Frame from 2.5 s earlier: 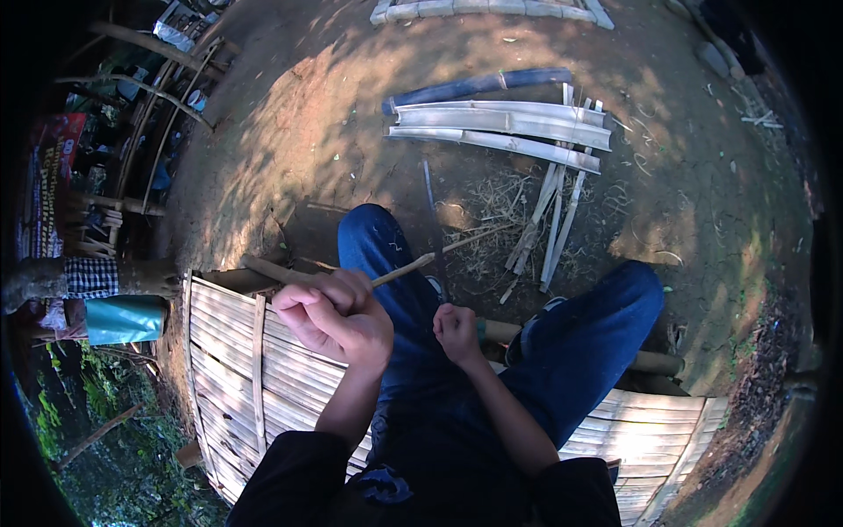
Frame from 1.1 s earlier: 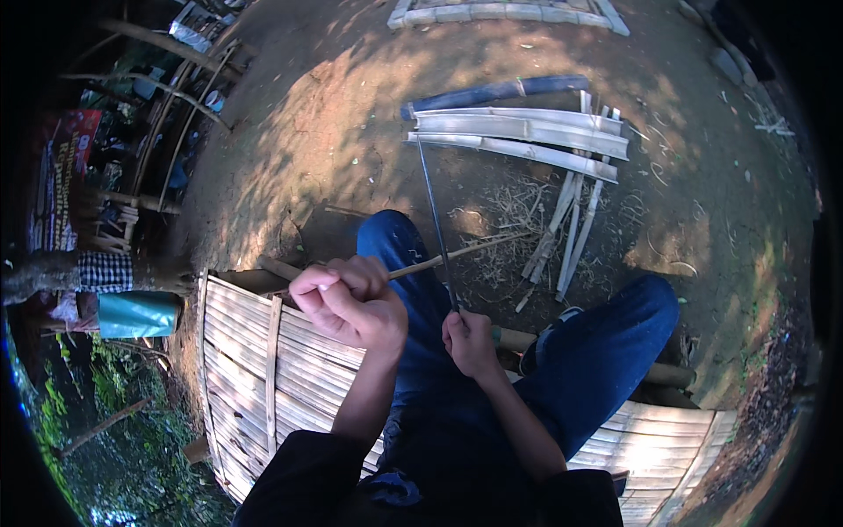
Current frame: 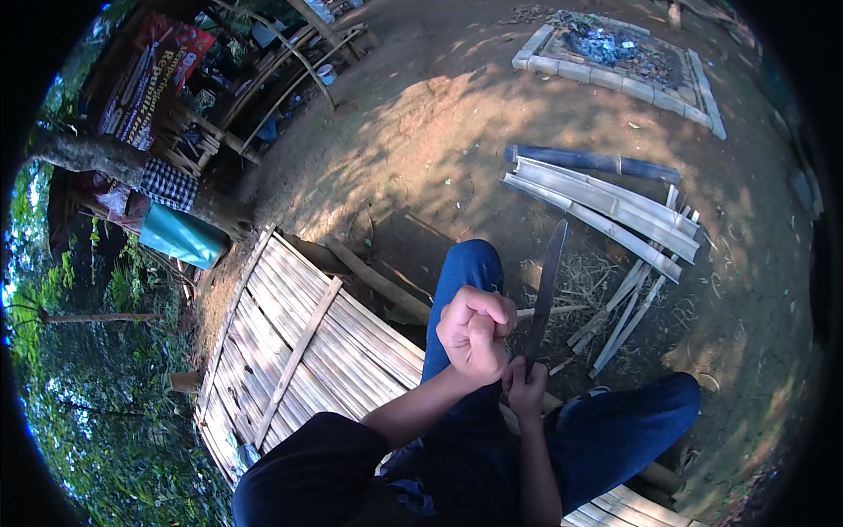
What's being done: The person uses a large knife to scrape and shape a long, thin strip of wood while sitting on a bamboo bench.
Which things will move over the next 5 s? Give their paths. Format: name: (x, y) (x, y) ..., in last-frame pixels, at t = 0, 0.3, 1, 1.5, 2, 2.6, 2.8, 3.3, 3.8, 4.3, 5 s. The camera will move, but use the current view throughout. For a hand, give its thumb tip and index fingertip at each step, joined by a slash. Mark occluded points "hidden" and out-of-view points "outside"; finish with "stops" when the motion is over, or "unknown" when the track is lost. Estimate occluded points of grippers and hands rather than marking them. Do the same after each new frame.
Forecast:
large dark-bladed knife: (543, 307) (506, 303) (547, 310) (544, 311) (532, 300) (526, 303) (540, 309) (542, 304) (550, 311) stops
long thin wooden strip: (532, 312) (521, 306) (529, 307) (545, 309) (535, 303) (521, 298) (519, 297) (523, 297) (517, 288) (521, 291) (530, 299)
left hand: (478, 300)/(491, 311) (457, 289)/(468, 299) (459, 297)/(470, 307) (479, 303)/(490, 314) (475, 299)/(486, 308) (451, 284)/(460, 291) (449, 283)/(458, 290) (456, 291)/(465, 299) (434, 271)/(444, 276) (440, 277)/(448, 281) (456, 285)/(466, 292)

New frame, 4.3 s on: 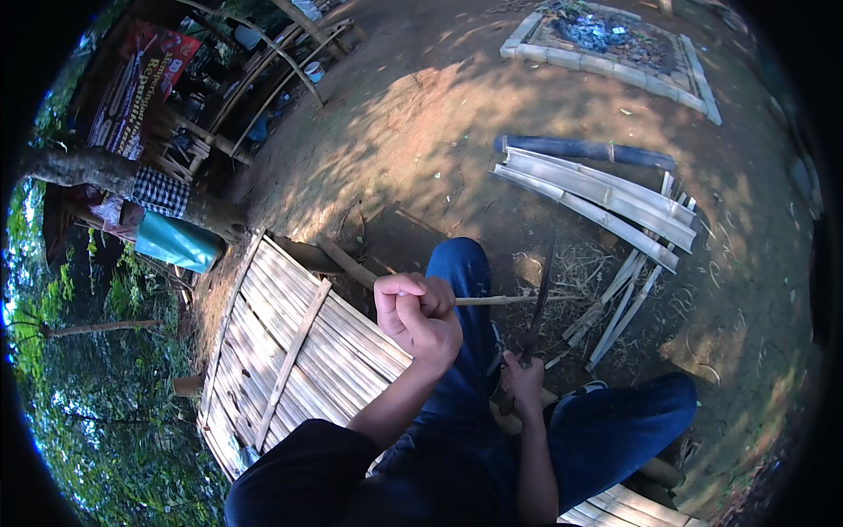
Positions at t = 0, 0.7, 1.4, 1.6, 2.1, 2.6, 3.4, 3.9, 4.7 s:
large dark-bladed knife: (540, 306) (540, 307) (544, 306) (541, 306) (529, 310) (537, 305) (537, 304) (534, 301) (520, 300)
long thin wooden strip: (495, 300) (503, 310) (510, 313) (506, 312) (508, 312) (506, 313) (504, 313) (504, 306) (517, 322)
left hand: (409, 287)/(418, 292) (425, 297)/(435, 304) (438, 307)/(452, 314) (433, 304)/(445, 311) (432, 304)/(442, 311) (428, 303)/(438, 310) (425, 303)/(437, 308) (415, 289)/(423, 293) (425, 303)/(436, 307)
right hand: (506, 352)/(508, 366) (502, 356)/(507, 372) (504, 357)/(510, 372) (503, 358)/(511, 372) (519, 362)/(503, 381) (526, 355)/(509, 376) (523, 355)/(508, 377) (525, 349)/(502, 375) (508, 354)/(491, 376)

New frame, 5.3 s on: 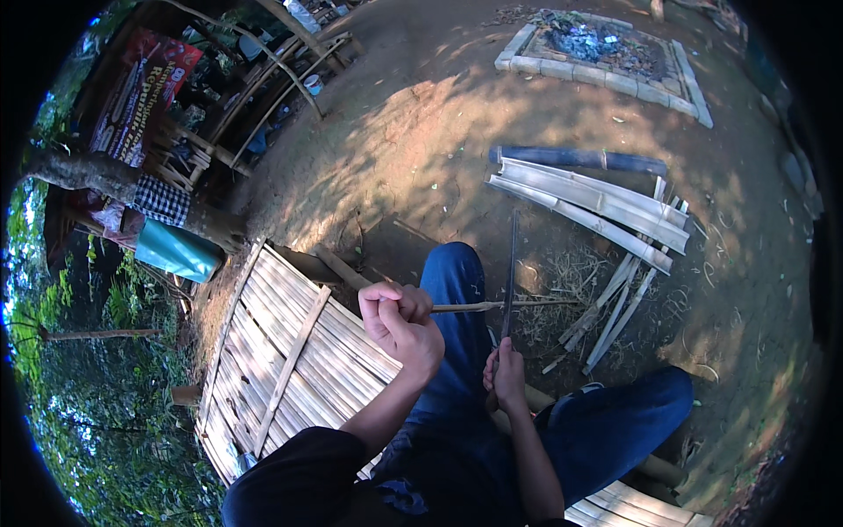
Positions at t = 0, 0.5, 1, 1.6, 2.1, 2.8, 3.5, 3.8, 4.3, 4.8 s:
large dark-bladed knife: (508, 295) (521, 294) (513, 298) (512, 288) (520, 284) (486, 298) (522, 288) (503, 286) (515, 289) (488, 291)
long thin wooden strip: (482, 307) (478, 301) (492, 296) (516, 286) (521, 288) (543, 304) (533, 295) (538, 298) (529, 298) (521, 295)
left hand: (390, 292)/(396, 295) (391, 285)/(399, 288) (412, 280)/(419, 285) (401, 251)/(409, 251) (403, 245)/(410, 251) (432, 267)/(441, 272) (418, 249)/(424, 257) (423, 255)/(427, 273) (414, 254)/(416, 272) (398, 251)/(400, 270)

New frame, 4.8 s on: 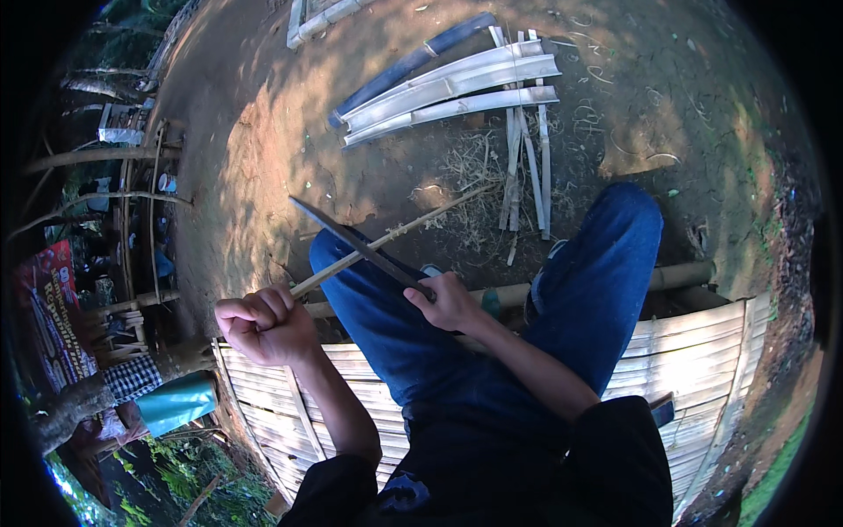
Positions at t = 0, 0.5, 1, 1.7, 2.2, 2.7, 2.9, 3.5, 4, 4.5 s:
large dark-bladed knife: (370, 254) (385, 238) (381, 245) (374, 248) (384, 242) (369, 261) (393, 238) (369, 259) (374, 252) (388, 237)
right hand: (406, 288)/(423, 304) (411, 281)/(427, 301) (413, 280)/(431, 303) (410, 285)/(429, 305) (407, 280)/(426, 303) (403, 291)/(428, 313) (415, 273)/(432, 308) (403, 293)/(423, 311) (405, 293)/(426, 309) (410, 281)/(431, 300)

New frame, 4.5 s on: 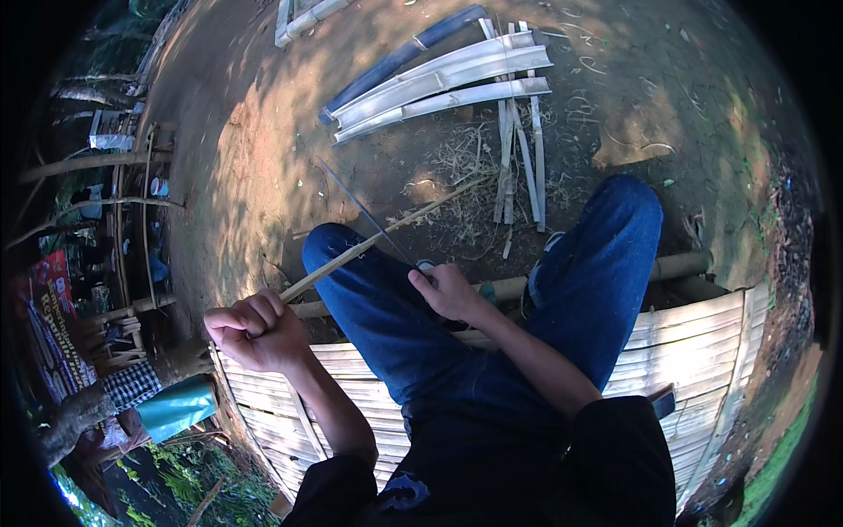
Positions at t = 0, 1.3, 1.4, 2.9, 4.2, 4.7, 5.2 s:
large dark-bladed knife: (383, 232) (387, 230) (409, 222) (365, 253) (365, 256) (367, 244) (387, 222)
long thin wooden strip: (356, 252) (361, 250) (361, 249) (356, 259) (372, 260) (384, 264) (386, 259)
left hand: (223, 317)/(240, 328) (228, 316)/(233, 318) (228, 316)/(233, 317) (230, 323)/(236, 324) (250, 330)/(258, 332) (266, 342)/(280, 351) (258, 342)/(277, 349)

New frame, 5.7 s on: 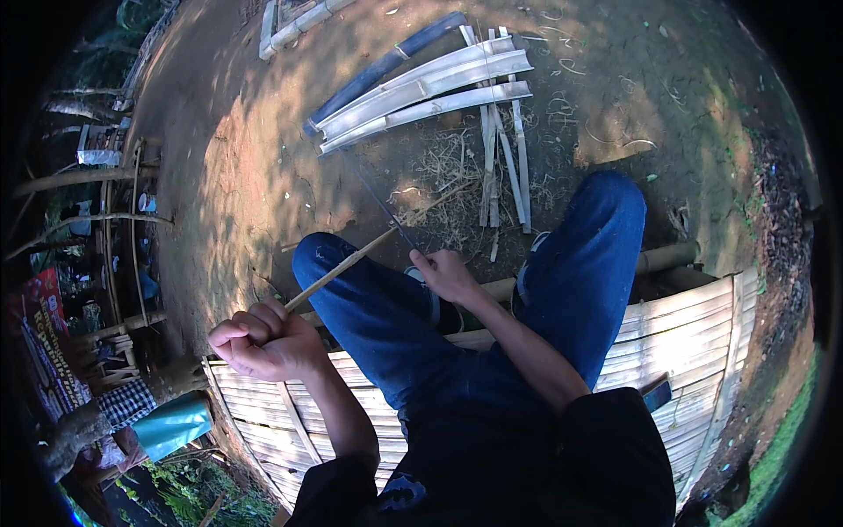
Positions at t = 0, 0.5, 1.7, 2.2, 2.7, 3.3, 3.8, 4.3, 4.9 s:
large dark-bladed knife: (391, 217) (408, 215) (418, 215) (385, 234) (349, 251) (363, 249) (402, 220) (430, 209) (444, 213)
long thin wooden strip: (356, 257) (352, 253) (345, 266) (346, 264) (349, 267) (352, 268) (348, 270) (350, 276) (352, 278)
left hand: (231, 325)/(240, 328) (224, 320)/(234, 325) (218, 331)/(232, 337) (225, 331)/(236, 338) (231, 338)/(238, 343) (231, 345)/(247, 353) (225, 340)/(241, 348) (230, 348)/(244, 355) (230, 340)/(241, 346)
right hand: (409, 253)/(430, 278) (420, 246)/(438, 277) (430, 238)/(439, 269) (411, 261)/(418, 274) (386, 282)/(402, 285) (394, 275)/(413, 279) (412, 248)/(430, 272) (438, 231)/(453, 257) (442, 233)/(451, 258)

